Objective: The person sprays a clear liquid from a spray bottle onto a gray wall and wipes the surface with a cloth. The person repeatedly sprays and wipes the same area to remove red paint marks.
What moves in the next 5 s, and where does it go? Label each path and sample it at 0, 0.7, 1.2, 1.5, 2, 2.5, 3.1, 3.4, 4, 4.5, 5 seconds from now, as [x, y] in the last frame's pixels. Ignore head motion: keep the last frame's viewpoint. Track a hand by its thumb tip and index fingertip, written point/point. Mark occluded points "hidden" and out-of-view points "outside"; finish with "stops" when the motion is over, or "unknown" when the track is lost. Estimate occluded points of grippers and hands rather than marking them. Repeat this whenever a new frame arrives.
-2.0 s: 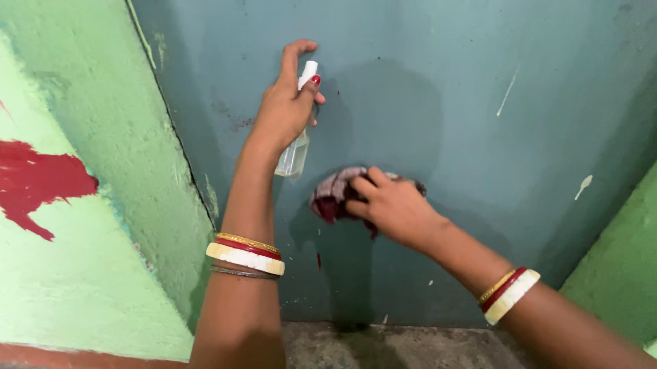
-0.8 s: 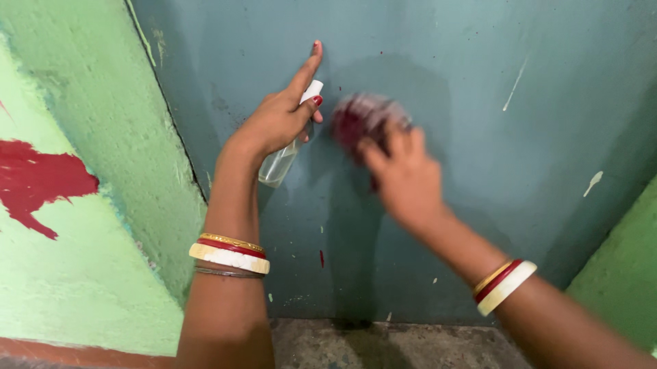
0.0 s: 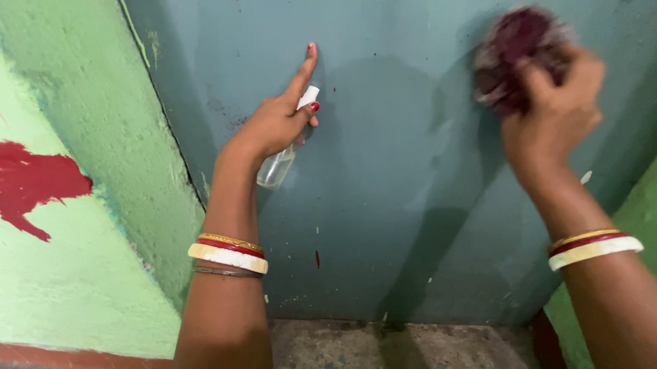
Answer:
maroon and white checked cloth: [521, 57] [350, 144] [470, 58] [568, 35] [349, 157] [365, 180] [563, 42] [402, 114] [424, 152] [532, 65] [350, 215]
right hand: [526, 100]/[517, 76] [367, 175]/[351, 157] [487, 98]/[475, 75] [560, 84]/[576, 36] [372, 183]/[352, 171] [389, 194]/[372, 191] [550, 104]/[554, 59] [416, 158]/[401, 132] [447, 167]/[431, 163] [524, 122]/[523, 91] [368, 231]/[348, 223]

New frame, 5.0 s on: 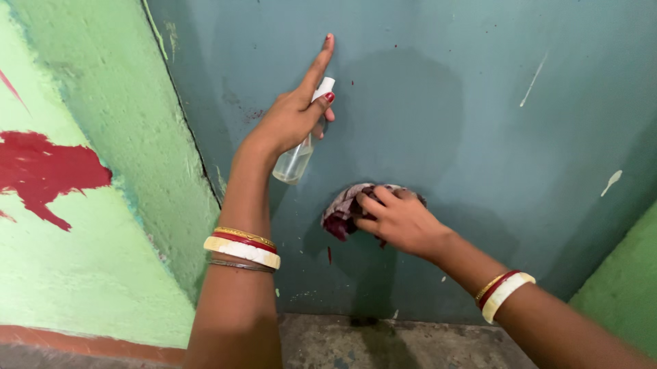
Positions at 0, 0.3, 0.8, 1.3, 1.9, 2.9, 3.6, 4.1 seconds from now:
clear spray bottle with white nozzle: [305, 133] [303, 133] [302, 133] [306, 135] [303, 135] [295, 88] [312, 119] [292, 108]
maroon and white checked cloth: [359, 209] [398, 150] [582, 36] [362, 163] [424, 118] [503, 39] [567, 3] [525, 16]
left hand: [332, 98]/[331, 39] [329, 99]/[329, 41] [329, 98]/[328, 41] [332, 100]/[330, 43] [330, 102]/[330, 44] [295, 41]/[294, 16] [330, 75]/[322, 62] [299, 58]/[293, 48]
right hand: [377, 225]/[357, 218] [422, 167]/[403, 160] [573, 99]/[575, 54] [383, 196]/[366, 176] [445, 135]/[430, 127] [491, 101]/[491, 52] [551, 52]/[567, 9] [517, 64]/[527, 14]

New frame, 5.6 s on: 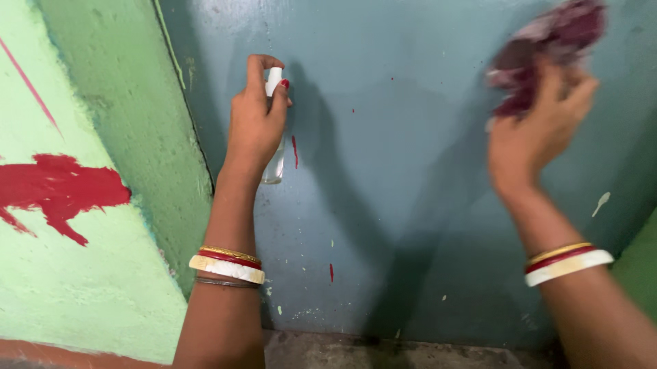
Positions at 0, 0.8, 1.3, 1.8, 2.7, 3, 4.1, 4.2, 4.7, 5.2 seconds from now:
clear spray bottle with white nozzle: [274, 126] [283, 123] [286, 125] [302, 120] [274, 123] [280, 124] [278, 123] [280, 121] [289, 120] [279, 123]
maroon and white checked cloth: [544, 55] [467, 105] [546, 67] [359, 219] [495, 59] [346, 155] [580, 57] [557, 59] [345, 173] [437, 101]
left hand: [278, 89]/[275, 68] [289, 83]/[285, 62] [293, 85]/[291, 66] [310, 80]/[306, 61] [280, 83]/[276, 63] [288, 83]/[282, 64] [286, 82]/[281, 63] [288, 81]/[284, 62] [298, 80]/[292, 61] [285, 82]/[282, 61]
right hand: [517, 115]/[533, 68] [489, 133]/[470, 115] [525, 115]/[542, 71] [370, 234]/[352, 226] [487, 116]/[489, 68] [365, 180]/[347, 167] [573, 105]/[581, 61] [542, 109]/[552, 64] [368, 194]/[347, 183] [466, 127]/[442, 107]

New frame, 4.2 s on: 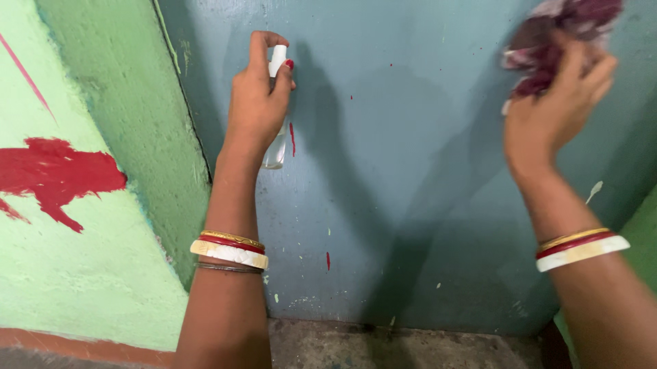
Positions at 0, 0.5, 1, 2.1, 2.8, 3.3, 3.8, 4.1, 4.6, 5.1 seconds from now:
clear spray bottle with white nozzle: [276, 108] [286, 107] [276, 109] [289, 126] [289, 127] [288, 127] [290, 129] [291, 127] [259, 91] [249, 83]
maroon and white checked cloth: [556, 45] [342, 161] [436, 88] [410, 88] [429, 89] [533, 49] [348, 191] [400, 125] [578, 53] [346, 106]
left hand: [285, 66]/[280, 46] [294, 65]/[289, 45] [282, 67]/[278, 45] [294, 89]/[294, 70] [299, 90]/[297, 73] [299, 89]/[296, 73] [301, 91]/[299, 75] [303, 88]/[301, 73] [255, 44]/[242, 15] [226, 38]/[186, 11]
right hand: [540, 96]/[551, 50] [365, 182]/[344, 171] [464, 114]/[441, 94] [419, 141]/[410, 97] [457, 106]/[437, 92] [528, 95]/[540, 51] [375, 203]/[350, 198] [431, 145]/[402, 127] [555, 72]/[599, 22] [377, 135]/[352, 108]

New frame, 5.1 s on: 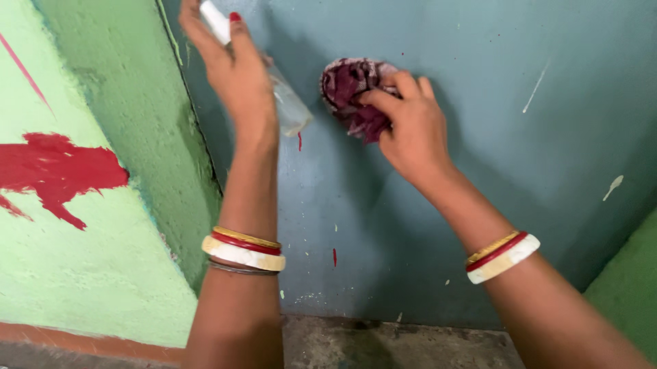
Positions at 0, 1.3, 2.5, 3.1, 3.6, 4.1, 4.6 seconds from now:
clear spray bottle with white nozzle: [257, 70] [284, 52] [243, 62] [238, 60] [249, 67] [238, 82] [282, 74]
maroon and white checked cloth: [357, 94] [537, 29] [285, 148] [397, 85] [341, 45] outside [432, 49]
left hand: [233, 21]/outside [298, 27]/outside [262, 40]/outside [258, 42]/outside [272, 51]/outside [248, 53]/[190, 5] [294, 50]/outside
right hand: [388, 125]/[363, 96] [545, 72]/[545, 20] [306, 173]/[286, 160] [429, 114]/[402, 97] unknown

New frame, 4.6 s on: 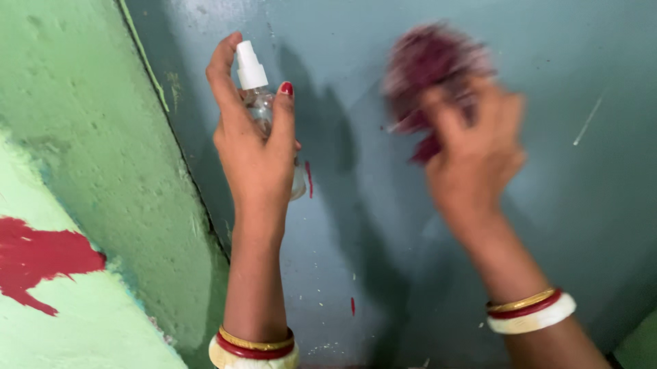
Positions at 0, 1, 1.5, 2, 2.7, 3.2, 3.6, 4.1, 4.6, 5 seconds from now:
clear spray bottle with white nozzle: [270, 121] [280, 90] [248, 98] [286, 91] [249, 98] [268, 98] [260, 97] [262, 100] [277, 94] [248, 100]
maroon and white checked cloth: [433, 82] [361, 161] [562, 57] [350, 156] [572, 49] [336, 192] [454, 105] [539, 61] [375, 144] [563, 64]
left hand: [282, 94]/[229, 41] [304, 50]/outside [269, 67]/[214, 15] [314, 66]/[274, 20] [275, 74]/[229, 18] [298, 69]/[255, 25] [288, 66]/[247, 22] [291, 75]/[250, 23] [308, 63]/[268, 32] [276, 70]/[237, 32]
right hand: [452, 135]/[429, 100] [388, 185]/[367, 170] [567, 97]/[573, 35] [378, 179]/[357, 163] [576, 82]/[597, 9] [358, 211]/[338, 201] [482, 139]/[458, 115] [524, 124]/[537, 55] [402, 168]/[378, 152] [565, 122]/[561, 71]

